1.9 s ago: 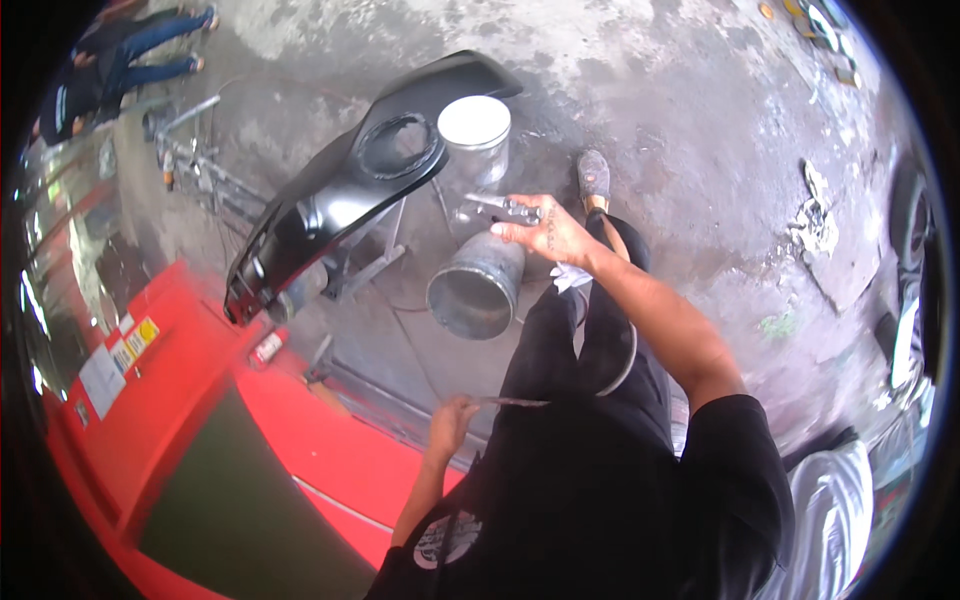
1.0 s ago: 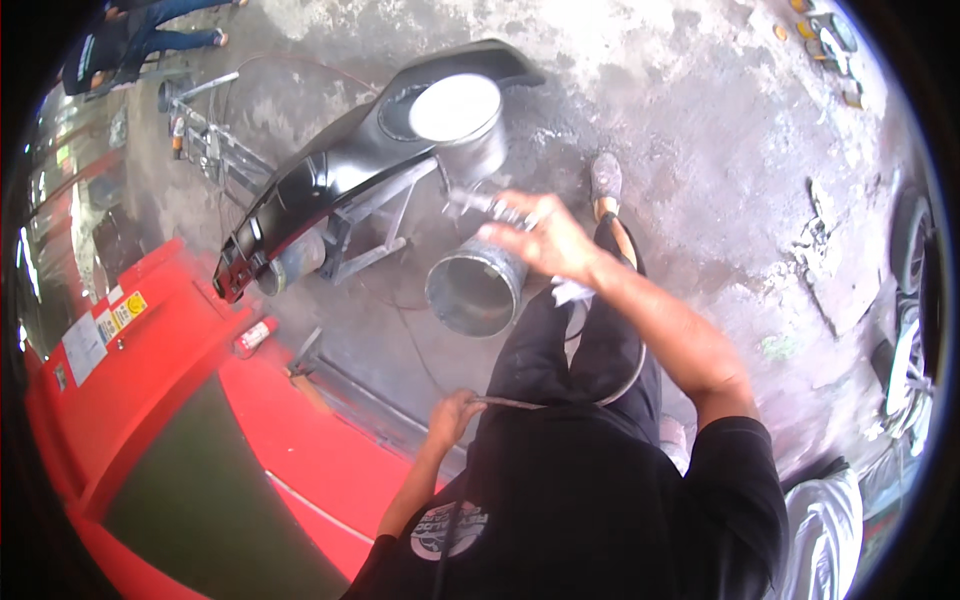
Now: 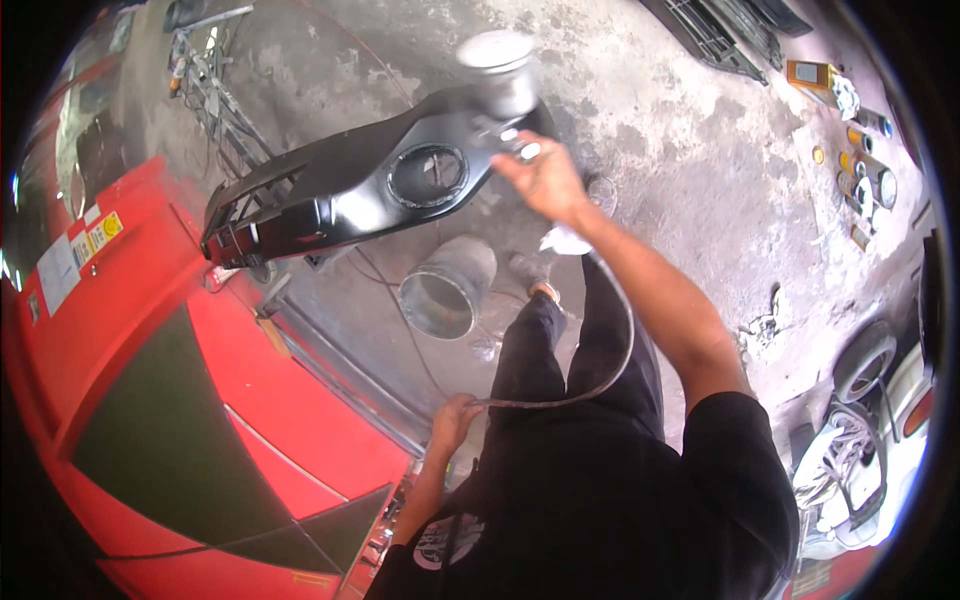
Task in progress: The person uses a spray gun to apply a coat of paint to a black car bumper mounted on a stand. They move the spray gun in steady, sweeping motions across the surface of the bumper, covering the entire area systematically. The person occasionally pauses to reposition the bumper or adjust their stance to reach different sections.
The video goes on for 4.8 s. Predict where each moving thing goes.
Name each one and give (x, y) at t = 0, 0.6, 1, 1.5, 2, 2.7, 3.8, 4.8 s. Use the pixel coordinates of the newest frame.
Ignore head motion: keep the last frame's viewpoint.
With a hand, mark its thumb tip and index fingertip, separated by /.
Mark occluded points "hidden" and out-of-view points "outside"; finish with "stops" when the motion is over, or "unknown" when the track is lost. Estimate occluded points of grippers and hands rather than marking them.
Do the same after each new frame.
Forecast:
metal spray gun with paint cup: (507, 117) (589, 66) (488, 55) (268, 182) (507, 36) (458, 85) (560, 156) (288, 336)
air hose: (600, 390) (630, 331) (606, 325) (526, 352) (583, 328) (594, 358) (578, 410) (485, 419)
left hand: (480, 407)/(473, 402) (507, 388)/(498, 383) (504, 389)/(499, 385) (484, 396)/(480, 391) (485, 392)/(481, 387) (495, 397)/(489, 393) (470, 407)/(465, 399) (443, 410)/(438, 402)
right hand: (500, 164)/(508, 150) (568, 94)/(584, 99) (472, 90)/(499, 80) (281, 214)/(297, 199) (482, 71)/(505, 60) (439, 122)/(450, 121) (542, 196)/(549, 180) (316, 360)/(312, 339)

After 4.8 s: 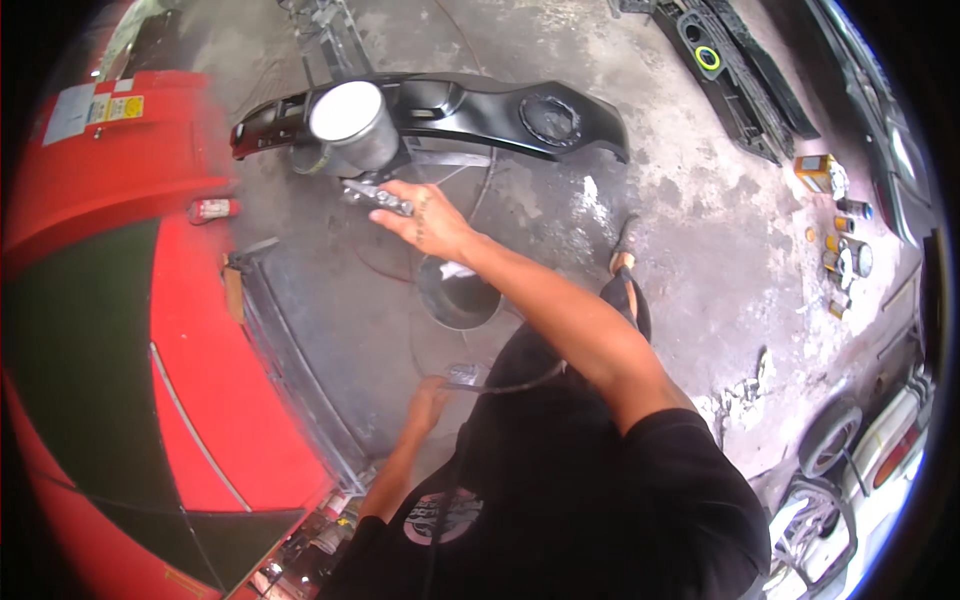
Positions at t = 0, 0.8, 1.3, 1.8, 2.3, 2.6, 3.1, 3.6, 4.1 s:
metal spray gun with paint cup: (369, 168) (508, 107) (417, 72) hidden hidden outside outside (277, 7) (397, 21)
air hose: (537, 381) (593, 376) (606, 341) (812, 237) (825, 76) outside outside outside outside
left hand: (453, 390)/(447, 380) (461, 365)/(456, 356) (482, 348)/(477, 339) (586, 296)/(585, 289) (710, 234)/(714, 229) (719, 172)/(722, 170) (690, 99)/(690, 100) (623, 14)/(619, 17) (590, 13)/(594, 12)
right hand: (386, 213)/(390, 190) (487, 156)/(498, 146) (425, 124)/(438, 109) unknown

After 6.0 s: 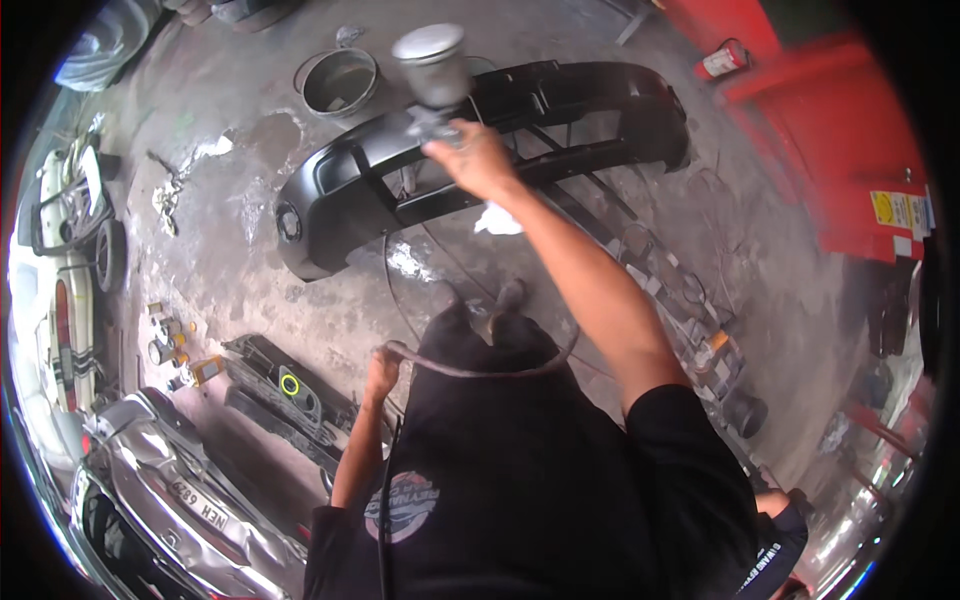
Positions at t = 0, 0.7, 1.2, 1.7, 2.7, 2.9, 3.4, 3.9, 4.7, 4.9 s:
metal spray gun with paint cup: (438, 108) (692, 141) (409, 201) (654, 136) (616, 141) (641, 127) (541, 156) (684, 175) (555, 210) (639, 175)
air hose: (518, 374) (571, 356) (484, 388) (600, 373) (568, 385) (573, 375) (542, 408) (597, 377) (542, 383) (592, 384)
left hand: (396, 352)/(404, 349) (413, 355)/(409, 358) (395, 358)/(394, 358) (441, 361)/(435, 357) (426, 356)/(424, 350) (420, 355)/(417, 349) (413, 353)/(412, 347) (446, 362)/(442, 358) (456, 386)/(450, 383) (463, 388)/(457, 385)
right hand: (437, 145)/(453, 131) (658, 143)/(668, 147) (413, 243)/(418, 224) (628, 156)/(638, 157) (602, 163)/(614, 161) (621, 149)/(634, 147) (533, 188)/(539, 186) (658, 192)/(665, 200) (547, 240)/(551, 229) (619, 193)/(626, 193)

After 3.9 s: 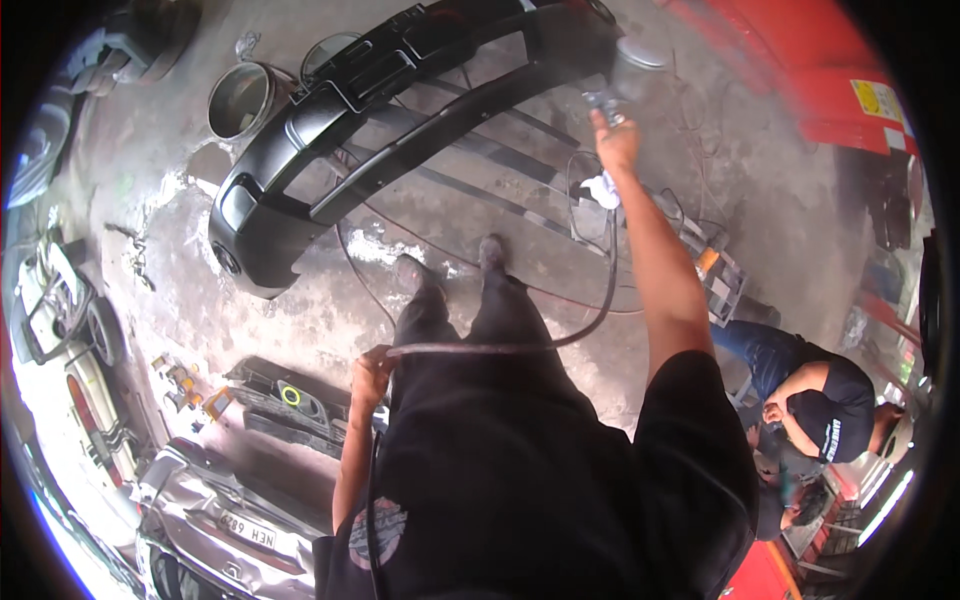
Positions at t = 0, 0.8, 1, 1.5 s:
metal spray gun with paint cup: (618, 87) (467, 168) (557, 101) (386, 172)
air hose: (555, 343) (501, 356) (554, 349) (477, 358)
left hand: (397, 355)/(394, 352) (417, 375)/(412, 372) (425, 374)/(420, 372) (411, 378)/(404, 379)
right hand: (589, 114)/(602, 120) (464, 205)/(471, 188) (535, 129)/(548, 125) (400, 214)/(407, 190)

